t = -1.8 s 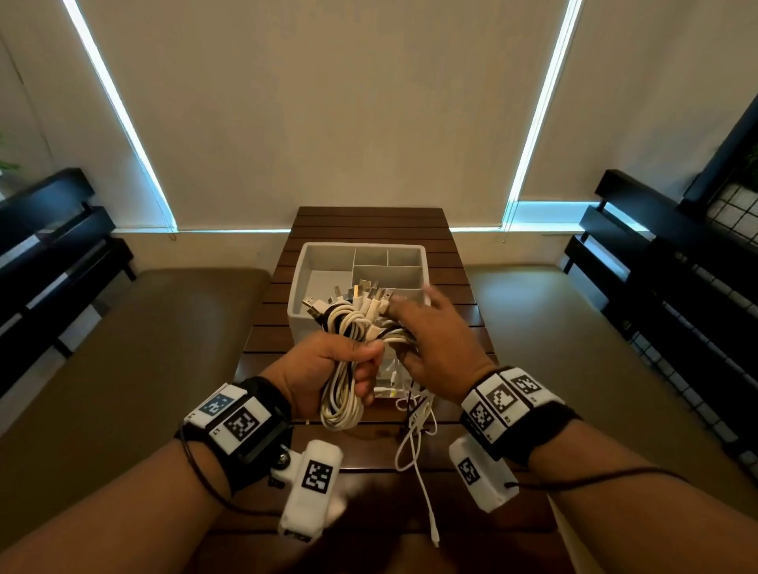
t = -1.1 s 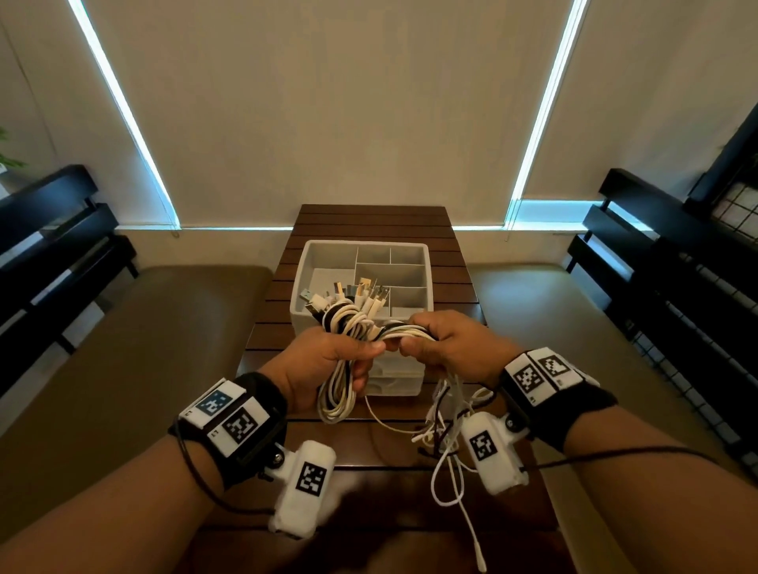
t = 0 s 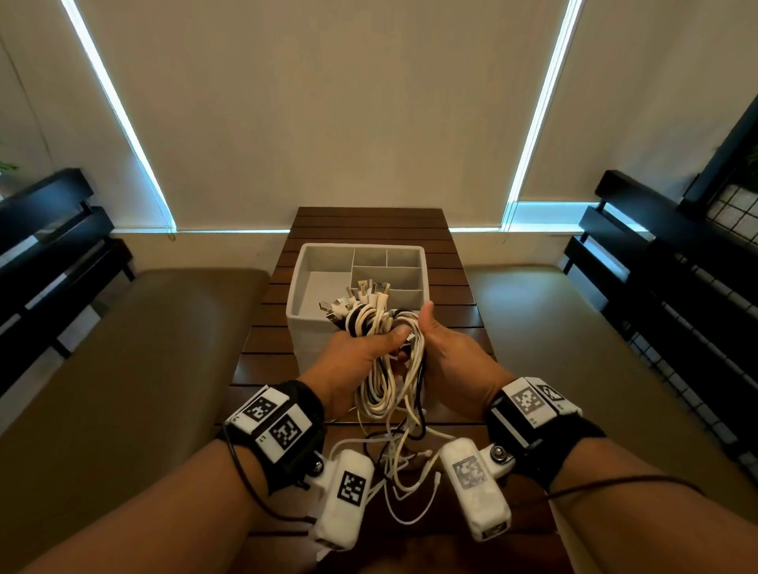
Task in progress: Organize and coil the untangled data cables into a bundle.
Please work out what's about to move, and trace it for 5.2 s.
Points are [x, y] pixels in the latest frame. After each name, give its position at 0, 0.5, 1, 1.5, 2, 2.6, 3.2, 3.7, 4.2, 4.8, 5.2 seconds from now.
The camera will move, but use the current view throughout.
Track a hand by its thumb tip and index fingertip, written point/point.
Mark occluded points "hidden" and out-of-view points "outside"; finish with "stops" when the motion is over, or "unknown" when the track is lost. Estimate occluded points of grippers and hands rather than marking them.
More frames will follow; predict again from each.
bundle of white and black data cables: [379, 353] [381, 359] [384, 363] [385, 361] [389, 363] [375, 343] [375, 343] [373, 338] [378, 339] [393, 346] [384, 344]
left hand: [404, 330]/[409, 334] [403, 335]/[405, 339] [408, 345]/[412, 343] [420, 369]/[421, 352] [422, 376]/[429, 365] [420, 339]/[410, 342] [417, 347]/[422, 333] [407, 332]/[414, 324] [426, 343]/[421, 328] [429, 352]/[427, 316] [420, 350]/[424, 324]
right hand: [422, 303]/[380, 322] [416, 312]/[375, 334] [410, 304]/[379, 329] [414, 334]/[408, 356] [405, 333]/[403, 357] [379, 402]/[361, 364] [381, 411]/[356, 362] [376, 400]/[363, 354] [379, 397]/[362, 347] [380, 401]/[355, 361] [370, 400]/[368, 395]

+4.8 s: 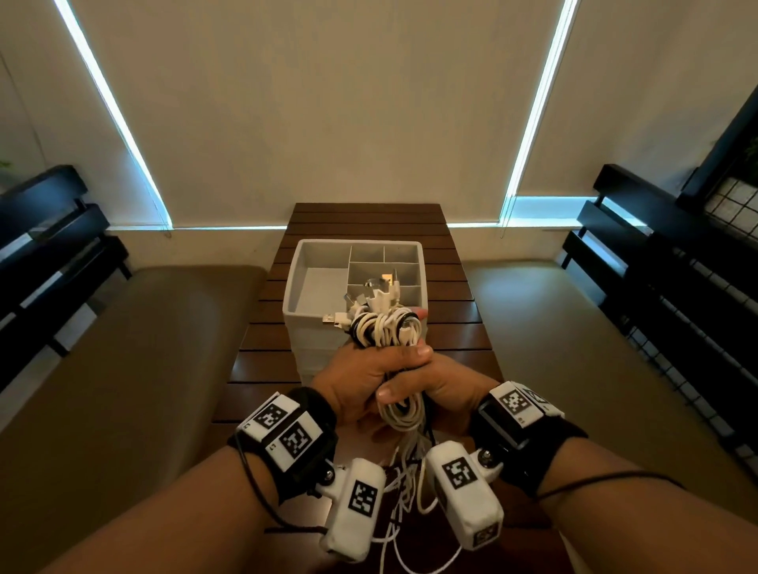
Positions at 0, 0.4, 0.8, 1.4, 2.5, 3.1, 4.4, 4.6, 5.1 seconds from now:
bundle of white and black data cables: [390, 342] [381, 341] [378, 341] [362, 323] [349, 326] [326, 315] [292, 313] [302, 309] [289, 313]
left hand: [426, 348]/[424, 312] [417, 346]/[422, 320] [415, 348]/[424, 336] [418, 327]/[405, 321] [380, 315]/[382, 316] [351, 297]/[336, 305] [307, 283]/[294, 290] [315, 279]/[304, 284] [301, 286]/[290, 290]
right hand: [377, 398]/[351, 358] [367, 396]/[365, 391] [372, 400]/[363, 380] [386, 347]/[380, 343] [363, 397]/[374, 337] [395, 396]/[383, 374] [357, 387]/[389, 381] [359, 370]/[371, 375] [387, 369]/[385, 380]

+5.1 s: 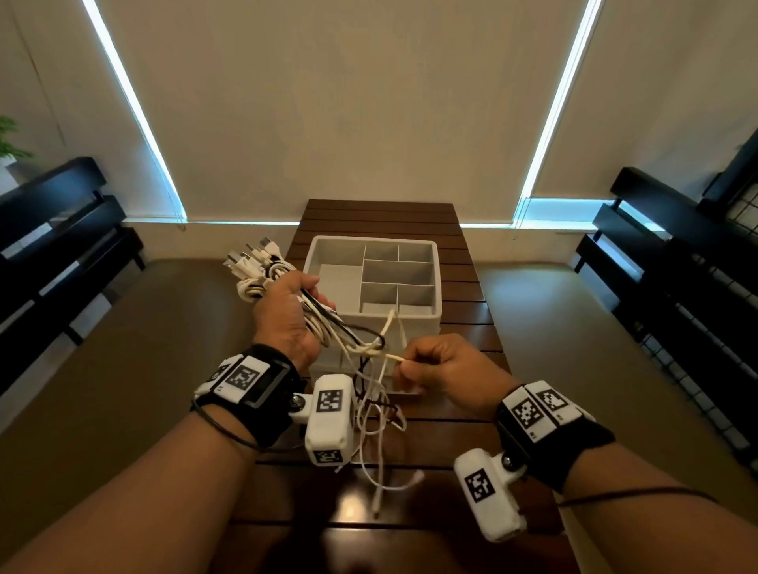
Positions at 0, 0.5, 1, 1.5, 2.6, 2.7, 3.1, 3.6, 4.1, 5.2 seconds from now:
bundle of white and black data cables: [306, 309] [276, 290] [336, 305] [321, 296] [318, 273] [310, 260] [308, 291] [313, 296] [343, 328] [360, 364]
left hand: [317, 282]/[307, 286] [288, 260]/[276, 270] [362, 289]/[353, 298] [341, 278]/[337, 289] [338, 248]/[325, 256] [323, 232]/[311, 241] [324, 264]/[314, 274] [343, 285]/[324, 295] [376, 352]/[358, 349] [376, 390]/[391, 365]
right hand: [402, 368]/[400, 378] [486, 409]/[477, 418] [377, 399]/[363, 326] [390, 398]/[367, 378] [359, 380]/[371, 387] [370, 394]/[385, 405] [382, 439]/[401, 350] [349, 391]/[350, 390] [397, 372]/[407, 377] [386, 380]/[400, 353]

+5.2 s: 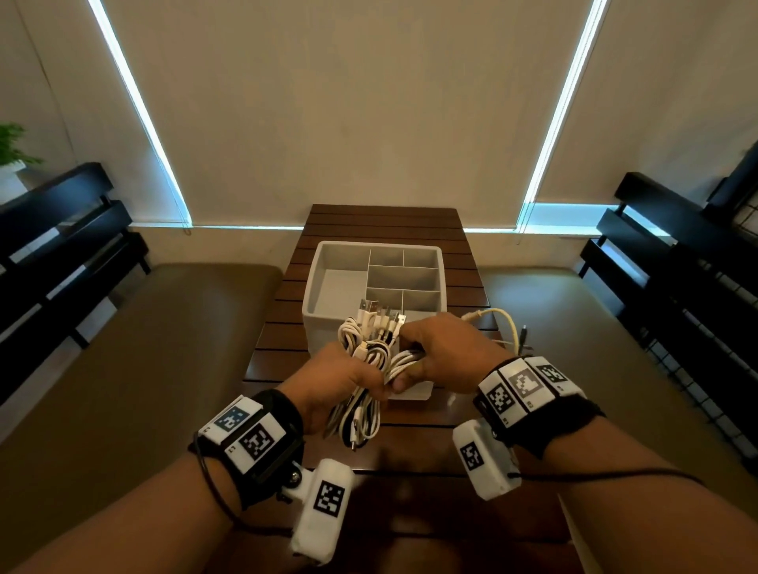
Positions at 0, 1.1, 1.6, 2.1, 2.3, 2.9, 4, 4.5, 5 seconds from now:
bundle of white and black data cables: [366, 370] [346, 337] [363, 350] [376, 350] [381, 349] [365, 363] [355, 377] [357, 363] [384, 373]
left hand: [382, 397]/[397, 372] [375, 345]/[366, 349] [388, 359]/[388, 343] [408, 362]/[404, 340] [416, 371]/[416, 354] [401, 386]/[399, 375] [386, 398]/[385, 388] [394, 372]/[396, 369] [413, 385]/[424, 365]
right hand: [392, 386]/[405, 359] [440, 393]/[441, 381] [373, 381]/[370, 383] [368, 437]/[367, 420] [374, 431]/[372, 409] [383, 375]/[386, 296] [401, 345]/[405, 364] [418, 335]/[405, 363] [409, 341]/[399, 360]

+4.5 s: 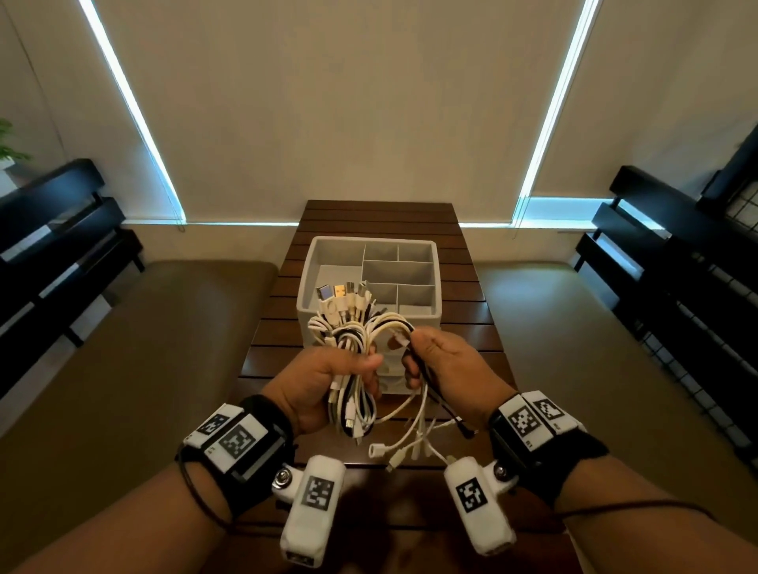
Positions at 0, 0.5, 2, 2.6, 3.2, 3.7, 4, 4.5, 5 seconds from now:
bundle of white and black data cables: [352, 357] [379, 366] [383, 360] [368, 342] [377, 346] [381, 350] [380, 350] [370, 332] [365, 328]
left hand: [388, 366]/[391, 363] [408, 379]/[419, 358] [417, 377]/[421, 358] [403, 354]/[395, 333] [408, 349]/[412, 334] [405, 356]/[419, 323] [406, 353]/[411, 340] [433, 339]/[422, 339] [410, 330]/[402, 329]
right hand: [412, 329]/[400, 356] [403, 335]/[393, 354] [397, 343]/[417, 342] [372, 417]/[373, 350] [356, 406]/[348, 357] [372, 412]/[355, 364] [373, 412]/[356, 378] [387, 350]/[393, 363] [377, 361]/[378, 340]

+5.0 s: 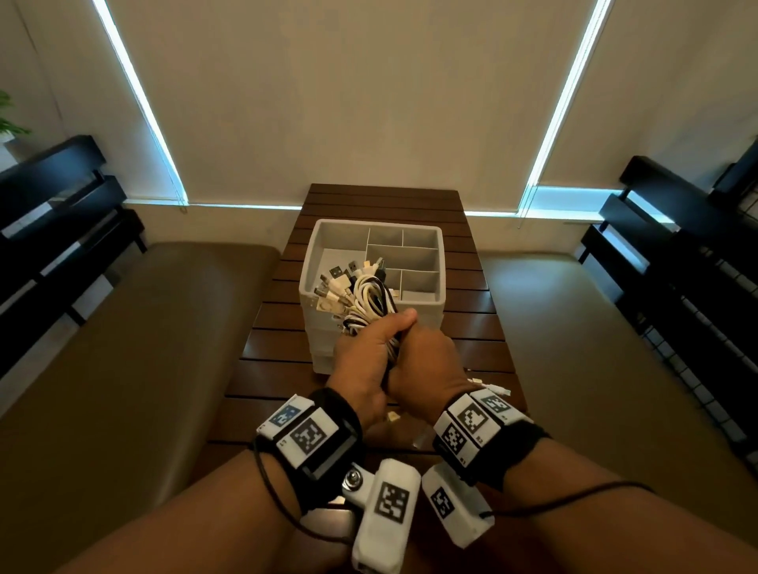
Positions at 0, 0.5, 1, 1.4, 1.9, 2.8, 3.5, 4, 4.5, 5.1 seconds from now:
bundle of white and black data cables: [368, 312] [343, 313] [340, 311] [346, 314] [369, 329] [368, 336] [334, 317] [345, 323] [342, 328] [362, 344]
left hand: [414, 315]/[406, 314] [382, 303]/[378, 304] [364, 297]/[356, 299] [365, 309]/[356, 308] [392, 345]/[408, 338] [387, 352]/[402, 340] [357, 326]/[352, 316] [367, 330]/[367, 321] [367, 338]/[374, 320] [388, 364]/[399, 340]
right hand: [380, 346]/[381, 325] [367, 377]/[365, 312] [378, 351]/[384, 323] [376, 373]/[379, 352] [377, 355]/[391, 326] [373, 358]/[387, 332] [391, 360]/[420, 352] [384, 342]/[373, 351] [375, 339]/[370, 339] [380, 361]/[409, 337]

